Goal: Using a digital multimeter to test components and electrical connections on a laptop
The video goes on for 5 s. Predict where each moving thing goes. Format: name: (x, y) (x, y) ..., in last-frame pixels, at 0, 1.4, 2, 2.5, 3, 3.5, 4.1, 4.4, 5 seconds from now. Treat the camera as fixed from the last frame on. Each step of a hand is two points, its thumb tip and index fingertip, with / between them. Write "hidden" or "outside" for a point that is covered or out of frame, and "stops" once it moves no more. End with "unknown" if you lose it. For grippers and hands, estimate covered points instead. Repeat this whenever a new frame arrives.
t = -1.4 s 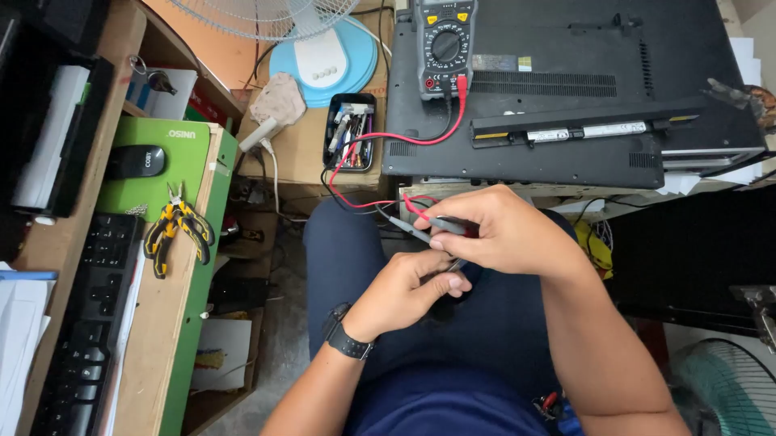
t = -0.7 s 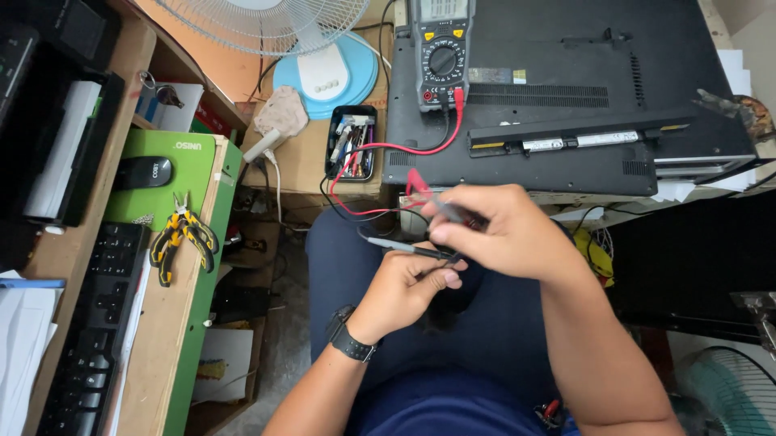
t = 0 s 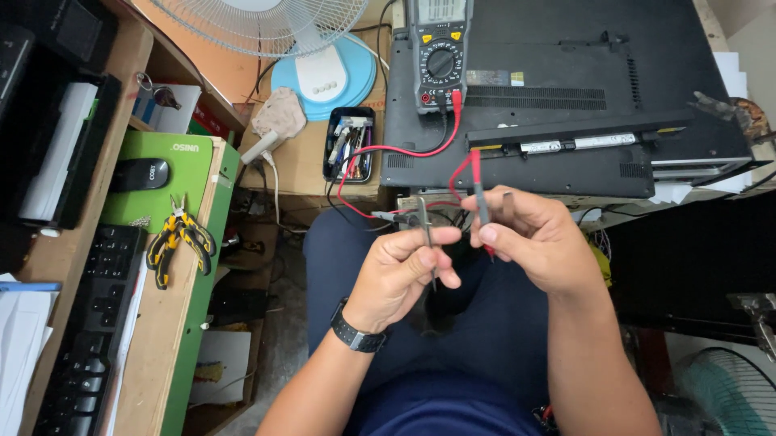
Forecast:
red and grey multimeter probe: (483, 213) (446, 206) (483, 208) (507, 208) (551, 185) (745, 228) (623, 166) (610, 165) (611, 167)
black and grey multimeter probe: (410, 217) (357, 200) (390, 200) (414, 197) (433, 181) (379, 160) (456, 153) (486, 148) (490, 134)
metal tweezers: (507, 208) (533, 223) (505, 236) (523, 238) (551, 223) outside (625, 191) (616, 190) (616, 192)
metal tweezers: (428, 239) (392, 172) (427, 174) (457, 172) (490, 173) (427, 151) (513, 138) (544, 133) (548, 135)
left hand: (434, 250)/(451, 231) (421, 190)/(429, 177) (458, 193)/(465, 177) (491, 198)/(500, 184) (514, 196)/(518, 180) (453, 159)/(461, 149) (540, 147)/(533, 137) (570, 139)/(563, 133) (561, 139)/(562, 140)
right hand: (478, 229)/(466, 205) (538, 221)/(524, 200) (495, 239)/(495, 222) (484, 242)/(490, 226) (523, 234)/(532, 219) (730, 212)/(753, 223) (600, 164)/(613, 170) (592, 164)/(602, 176) (592, 166)/(603, 176)

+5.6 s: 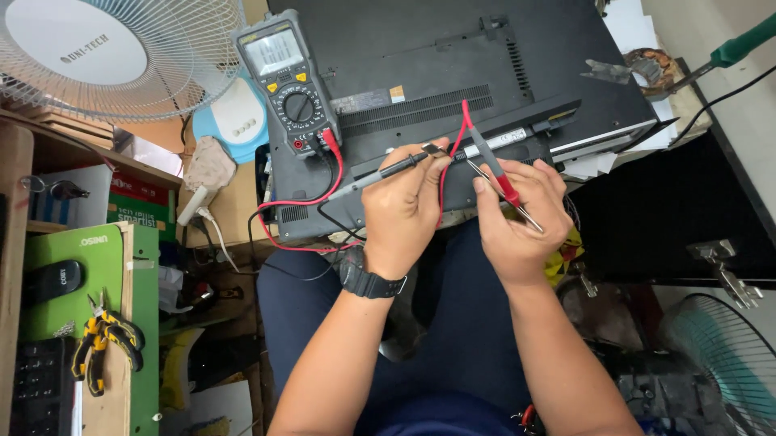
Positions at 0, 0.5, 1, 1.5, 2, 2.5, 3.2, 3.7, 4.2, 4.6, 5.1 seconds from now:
red and grey multimeter probe: (492, 165) (492, 164) (493, 161) (499, 159) (506, 155) (507, 152) (506, 153) (504, 155) (502, 156) (500, 159) (494, 160)
black and grey multimeter probe: (382, 174) (388, 173) (391, 173) (390, 174) (392, 172) (392, 173) (404, 168) (404, 170) (405, 169) (401, 171) (395, 175)
metal tweezers: (434, 151) (440, 149) (446, 149) (446, 149) (445, 147) (445, 149) (448, 149) (451, 149) (451, 149) (445, 155) (444, 151)

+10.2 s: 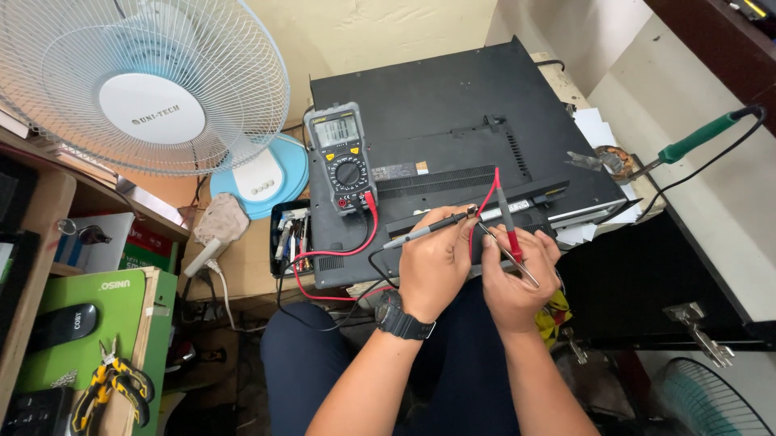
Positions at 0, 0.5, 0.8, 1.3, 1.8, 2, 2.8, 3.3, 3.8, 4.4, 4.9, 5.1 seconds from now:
black and grey multimeter probe: (427, 230) (427, 229) (422, 230) (429, 207) stops
metal tweezers: (470, 212) (471, 212) (464, 210) (475, 194) (474, 196) (472, 194) (476, 195) stops

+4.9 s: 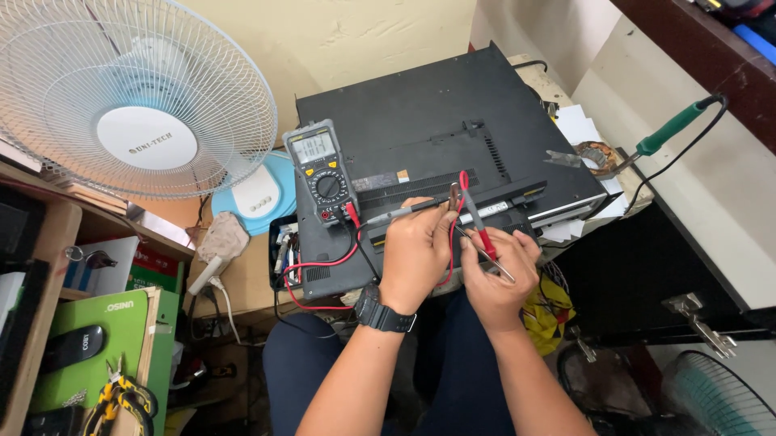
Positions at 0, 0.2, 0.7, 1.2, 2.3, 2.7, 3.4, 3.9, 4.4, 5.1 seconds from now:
red and grey multimeter probe: (479, 224) (477, 223) (477, 223) (479, 225) (485, 215) (493, 217) (494, 217) (514, 217) (540, 208) (528, 202)
metal tweezers: (489, 256) (488, 256) (487, 256) (486, 256) (494, 254) (494, 252) (497, 254) (511, 253) (533, 243) (522, 235)
left hand: (452, 212)/(453, 208) (454, 212)/(455, 207) (454, 212)/(455, 210) (453, 210)/(457, 207) (445, 210)/(457, 209) (443, 209)/(454, 216) (445, 212)/(454, 213) (440, 212)/(447, 225) (440, 210)/(451, 203) (440, 207)/(454, 194)
right hand: (465, 235)/(472, 239) (462, 235)/(471, 240) (464, 235)/(471, 240) (464, 236)/(470, 241) (471, 234)/(474, 234) (474, 234)/(474, 235) (477, 232)/(477, 237) (486, 231)/(492, 229) (500, 229)/(507, 230) (495, 215)/(499, 216)

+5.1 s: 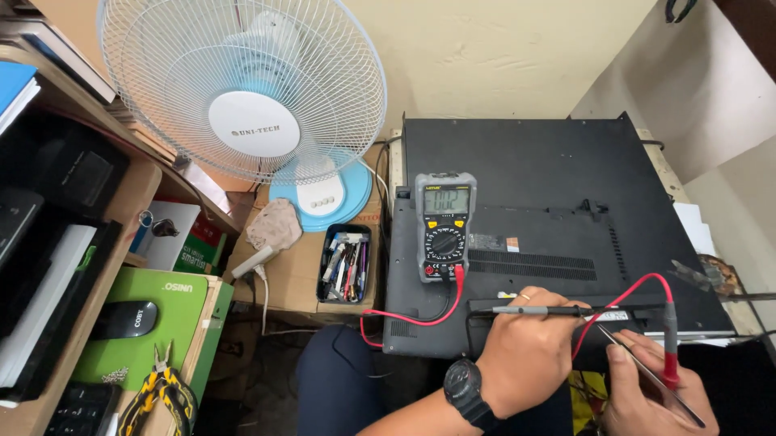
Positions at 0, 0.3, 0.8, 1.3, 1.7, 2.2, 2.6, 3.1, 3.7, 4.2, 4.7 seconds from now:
red and grey multimeter probe: (671, 343) (675, 346) (668, 351) (600, 342) (542, 345) (494, 347) (476, 351) (450, 361) (424, 346) (431, 345) (444, 323)
black and grey multimeter probe: (540, 311) (534, 310) (498, 332) (404, 342) (362, 347) (376, 369) (404, 364) (402, 365) (371, 340) (381, 343) (403, 334)
metal tweezers: (652, 377) (656, 381) (649, 387) (593, 381) (544, 385) (516, 392) (509, 394) (493, 395) (532, 369) (560, 375) (496, 381)
metal tweezers: (599, 311) (589, 312) (564, 331) (467, 328) (420, 331) (445, 376) (468, 386) (458, 383) (430, 346) (437, 350) hidden
left hand: (568, 318)/(588, 309) (570, 319)/(587, 317) (546, 338)/(560, 341) (462, 340)/(472, 337) (423, 346)/(434, 344) (448, 387)/(464, 378) (478, 400)/(489, 395) (478, 400)/(492, 401) (445, 358)/(454, 351) (454, 364)/(462, 356) (458, 356)/(469, 367)
right hand: (621, 340)/(624, 342) (623, 344)/(637, 349) (616, 352)/(625, 357) (556, 350)/(568, 353) (507, 358)/(517, 361) (478, 360)/(481, 364) (465, 369)/(474, 367) (461, 380)/(463, 368) (499, 356)/(503, 351) (539, 356)/(513, 353) (458, 364)/(452, 362)

